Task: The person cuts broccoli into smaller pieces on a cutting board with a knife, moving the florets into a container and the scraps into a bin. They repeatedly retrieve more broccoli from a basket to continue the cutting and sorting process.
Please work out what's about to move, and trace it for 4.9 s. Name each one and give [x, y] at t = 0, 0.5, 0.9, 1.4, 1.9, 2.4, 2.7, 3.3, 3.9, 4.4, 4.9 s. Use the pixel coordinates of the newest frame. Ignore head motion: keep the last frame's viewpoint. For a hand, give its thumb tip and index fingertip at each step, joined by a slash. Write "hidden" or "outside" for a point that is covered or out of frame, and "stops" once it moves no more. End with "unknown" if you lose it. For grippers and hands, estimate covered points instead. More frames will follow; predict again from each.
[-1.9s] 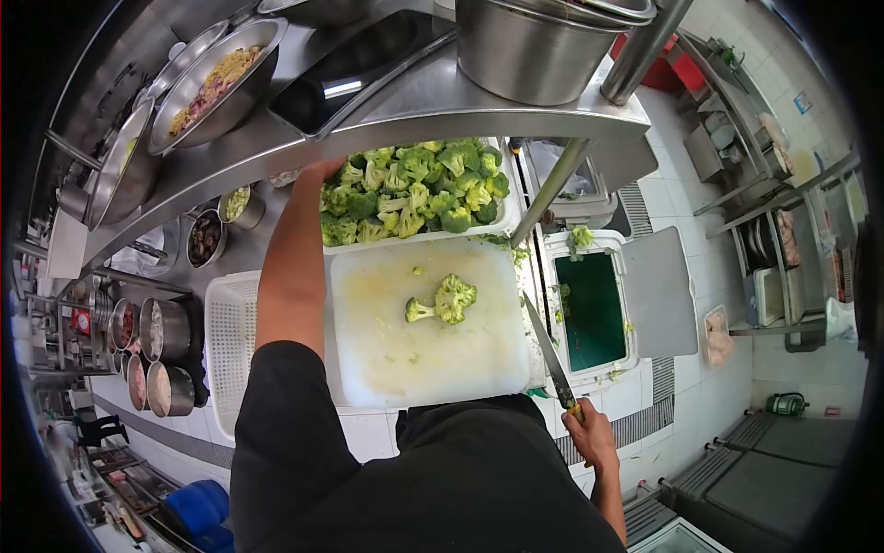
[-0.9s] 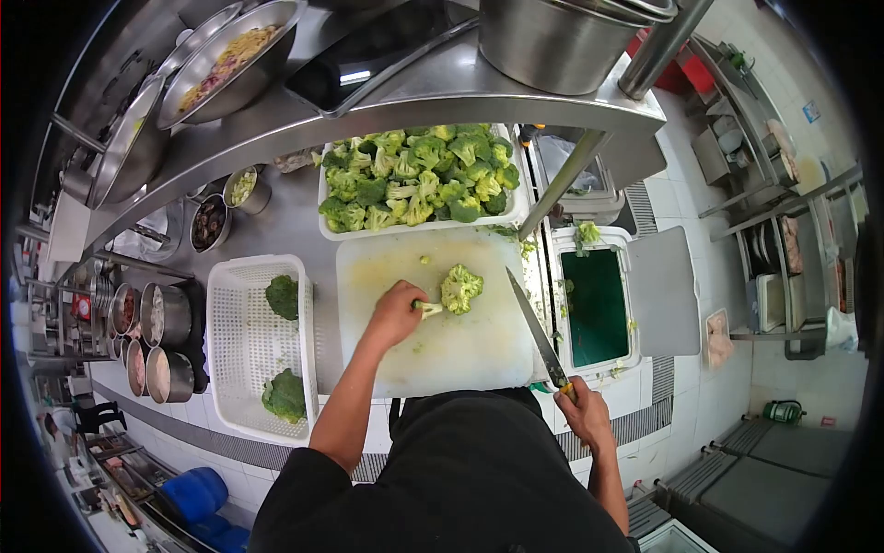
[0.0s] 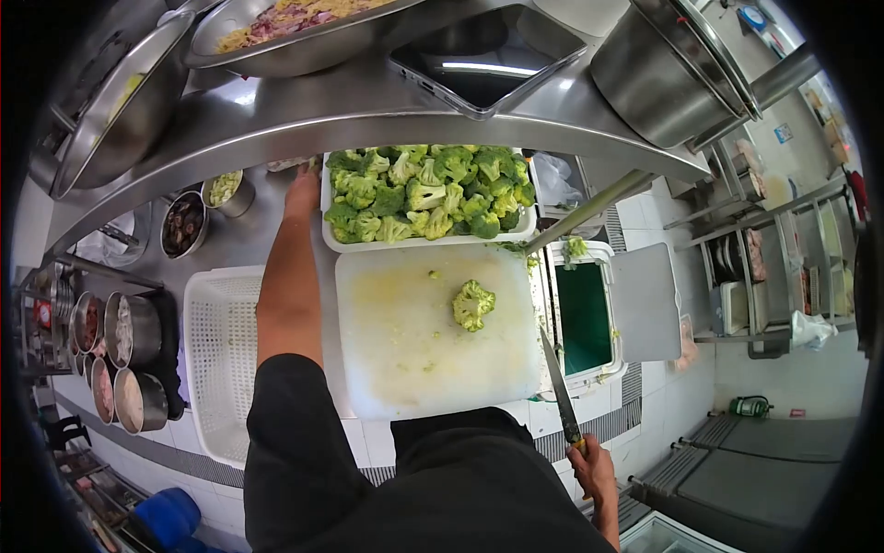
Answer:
long knife with yellow handle: [559, 388] [539, 381] [543, 369] [524, 373] [527, 386] [493, 342] [492, 345] [526, 390] [506, 381] [520, 392] [559, 392]
broccoli chunk: [474, 306] [474, 306] [477, 309] [463, 316] [467, 328] [462, 317] [468, 324] [441, 330] [442, 332] [443, 326] [476, 331]
left hand: [317, 181]/[320, 160] [378, 130]/[365, 117] [458, 305]/[491, 294] [463, 333]/[457, 308] [472, 346]/[461, 324] [465, 331]/[450, 312] [472, 340]/[457, 320] [447, 347]/[444, 317] [447, 353]/[447, 323] [433, 343]/[444, 307] [469, 355]/[476, 339]
right hand: [568, 450]/[579, 443] [548, 436]/[560, 428] [548, 423]/[557, 416] [546, 422]/[554, 408] [556, 430]/[561, 417] [516, 387]/[527, 380] [515, 387]/[525, 382] [558, 430]/[565, 420] [540, 411]/[547, 401] [559, 425]/[565, 412] [582, 434]/[585, 426]

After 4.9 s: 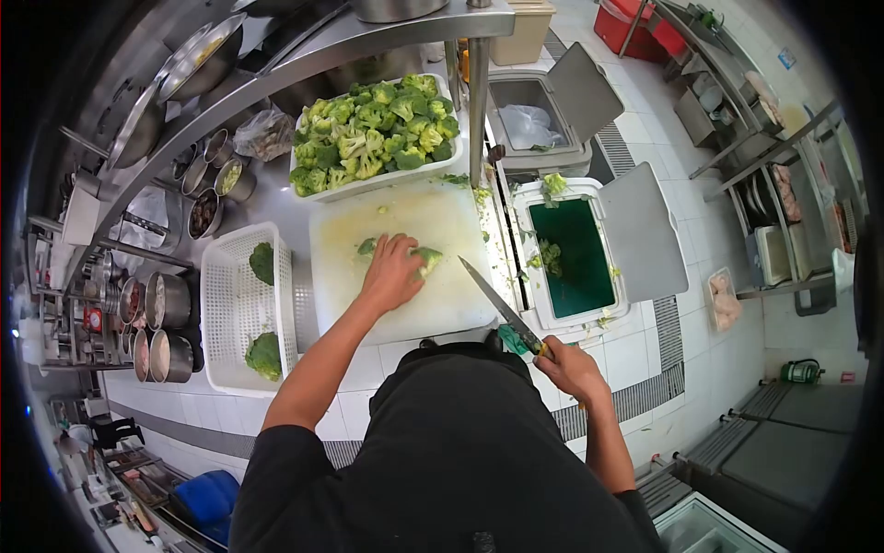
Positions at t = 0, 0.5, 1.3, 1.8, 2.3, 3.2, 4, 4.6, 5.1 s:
long knife with yellow handle: [507, 312] [498, 297] [539, 309] [549, 298] [532, 291] [473, 291] [407, 271] [448, 280] [474, 296]
large broccoli head: [265, 355] [265, 355] [265, 355] [265, 355] [265, 355] [265, 355] [265, 340] [377, 257] [403, 266]
left hand: [411, 278]/[414, 262] [439, 276]/[425, 251] [454, 78]/[437, 59] [441, 71]/[431, 63] [432, 68]/[420, 62] [269, 228]/[270, 220] [261, 344]/[248, 323] [362, 264]/[356, 265] [406, 281]/[389, 249]
right hand: [537, 362]/[548, 356] [528, 343]/[541, 338] [554, 362]/[563, 359] [564, 352]/[573, 349] [551, 340]/[561, 335] [499, 336]/[510, 328] [437, 307]/[444, 300] [480, 329]/[491, 315] [504, 344]/[514, 334]

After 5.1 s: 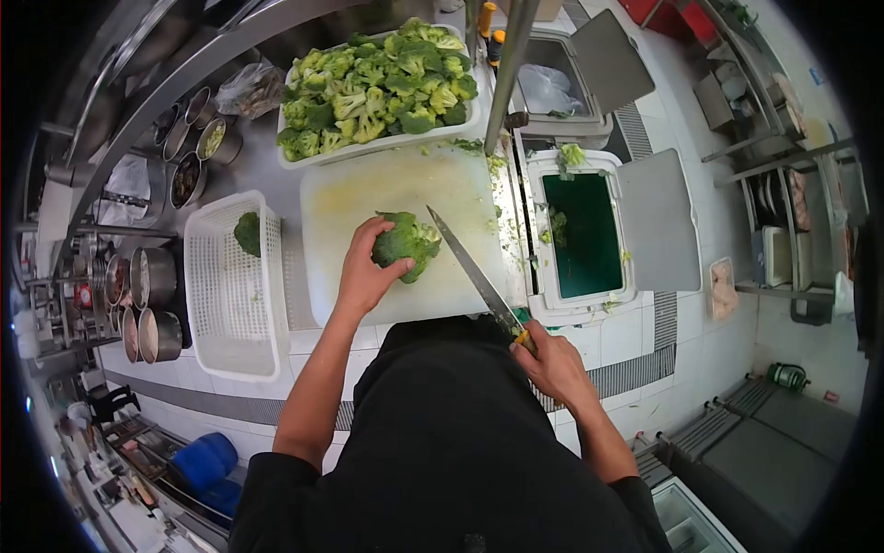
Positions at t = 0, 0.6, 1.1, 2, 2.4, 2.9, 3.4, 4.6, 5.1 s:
long knife with yellow handle: [486, 288] [449, 261] [388, 220] [498, 265] [423, 263] [426, 291] [451, 265] [386, 239] [411, 276]
large broccoli head: [406, 245] [401, 244] [394, 247] [345, 278] [347, 271] [372, 258] [373, 258] [361, 268] [367, 245]
broccoli half: hidden hidden hidden hidden hidden hidden hidden [399, 220] [425, 181]
left hand: [410, 265]/[391, 227] [411, 261]/[383, 232] [397, 262]/[366, 240] [308, 302]/[292, 295] [355, 289]/[314, 271] [377, 277]/[349, 254] [375, 277]/[342, 247] [349, 280]/[330, 260] [364, 264]/[341, 243]
right hand: [516, 345]/[526, 331] [480, 311]/[492, 304] [426, 265]/[438, 257] [520, 316]/[529, 304] [450, 306]/[463, 296] [465, 340]/[475, 325] [481, 321]/[494, 306] [419, 275]/[429, 264] [450, 323]/[462, 309]

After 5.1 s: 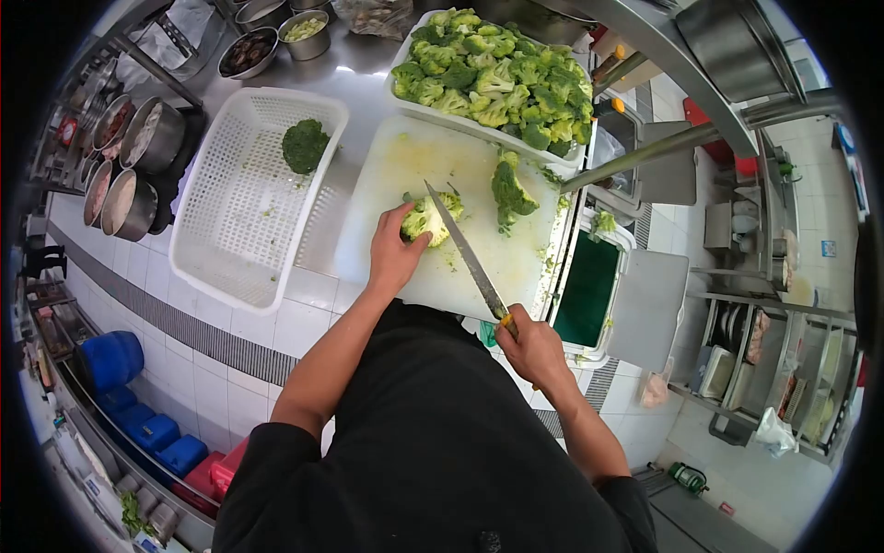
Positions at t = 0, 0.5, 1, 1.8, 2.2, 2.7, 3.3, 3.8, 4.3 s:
long knife with yellow handle: [477, 270] [433, 214] [469, 248] [465, 278] [463, 275] [445, 247] [472, 282] [460, 295] [443, 280]
large broccoli head: [432, 218] [431, 214] [400, 207] [402, 205] [404, 204] [395, 207] [389, 220] stops
broccoli floret: hidden hidden hidden hidden hidden [417, 190] [427, 211] [435, 173] [435, 173]
left hand: [426, 235]/[411, 203] [426, 235]/[412, 205] [391, 215]/[391, 191] [391, 214]/[392, 193] [396, 213]/[393, 192] [392, 219]/[393, 192] [388, 232]/[381, 209] [387, 236]/[386, 216] [387, 239]/[391, 216]
right hand: [499, 328]/[511, 319] [452, 270]/[466, 263] [496, 306]/[505, 298] [500, 328]/[512, 318] [490, 328]/[504, 320] [472, 285]/[484, 281] [500, 330]/[510, 322] [499, 344]/[509, 334] [475, 323]/[488, 317]

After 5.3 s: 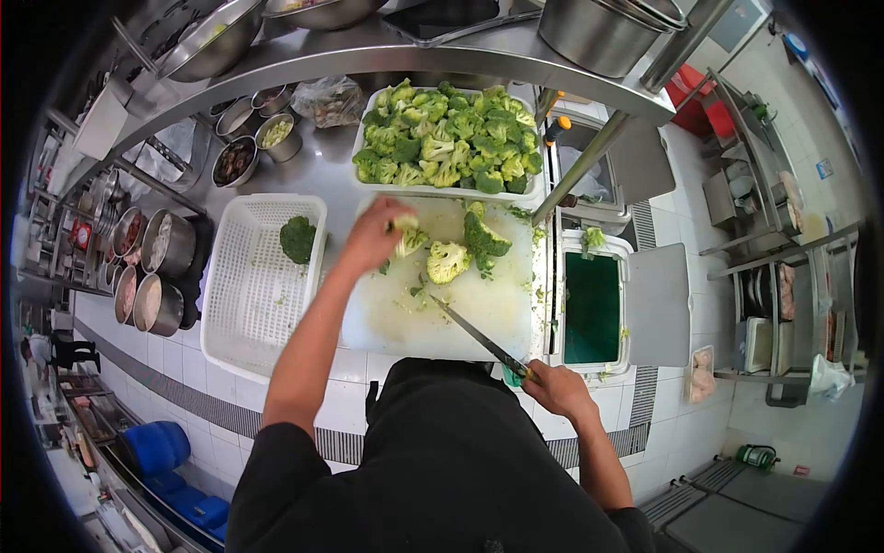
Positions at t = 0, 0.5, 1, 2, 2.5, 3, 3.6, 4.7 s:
long knife with yellow handle: [486, 341] [503, 347] [441, 344] [431, 327] [481, 344] [511, 354] [534, 332] [485, 317]
large broccoli head: [403, 221] [416, 128] hidden hidden hidden hidden hidden hidden
broccoli floret: [412, 242] [412, 242] [386, 244] [378, 290] [383, 284] [460, 123] hidden hidden
left hand: [397, 233]/[414, 214] [412, 145]/[425, 128] [373, 258]/[379, 240] [369, 305]/[370, 293] [377, 287]/[377, 271] [472, 130]/[459, 115] [449, 264]/[449, 235] [440, 277]/[436, 251]
right hand: [525, 386]/[535, 377] [532, 396]/[541, 390] [484, 376]/[494, 368] [473, 363]/[482, 353] [517, 388]/[527, 381] [533, 403]/[543, 398] [545, 392]/[554, 385] [508, 354]/[520, 349]

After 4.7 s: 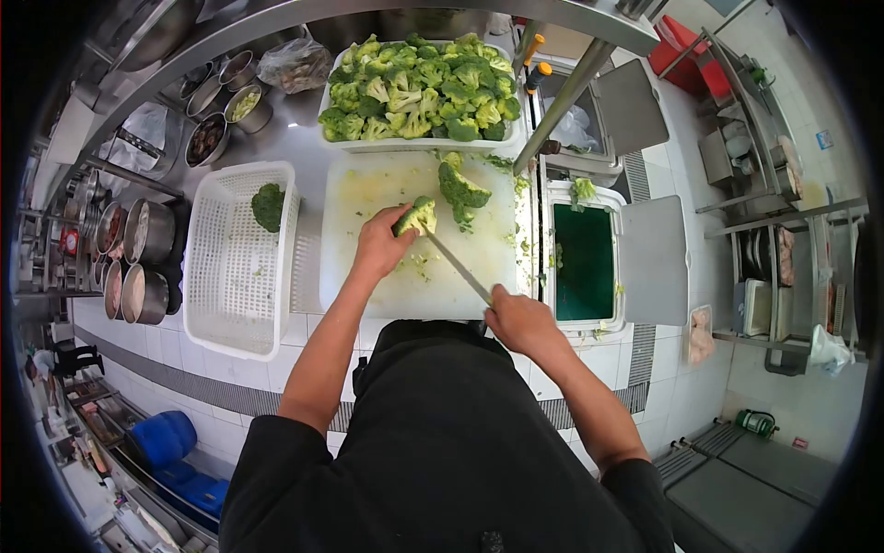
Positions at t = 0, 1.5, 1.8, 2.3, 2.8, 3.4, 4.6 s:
long knife with yellow handle: [464, 272] [426, 285] [420, 279] [429, 283] [485, 295] [537, 308] [545, 300]
broccoli quarter: [417, 217] [361, 234] [358, 231] [336, 238] [384, 208] hidden hidden
left hand: [414, 232]/[409, 205] [356, 246]/[356, 224] [357, 241]/[353, 224] [339, 246]/[346, 218] [384, 216]/[393, 203] [449, 29]/[450, 21] [449, 35]/[452, 40]
right hand: [490, 312]/[503, 305] [473, 331]/[485, 320] [460, 317]/[469, 309] [476, 322]/[489, 313] [515, 351]/[525, 342] [544, 370]/[552, 367] [555, 358]/[562, 359]

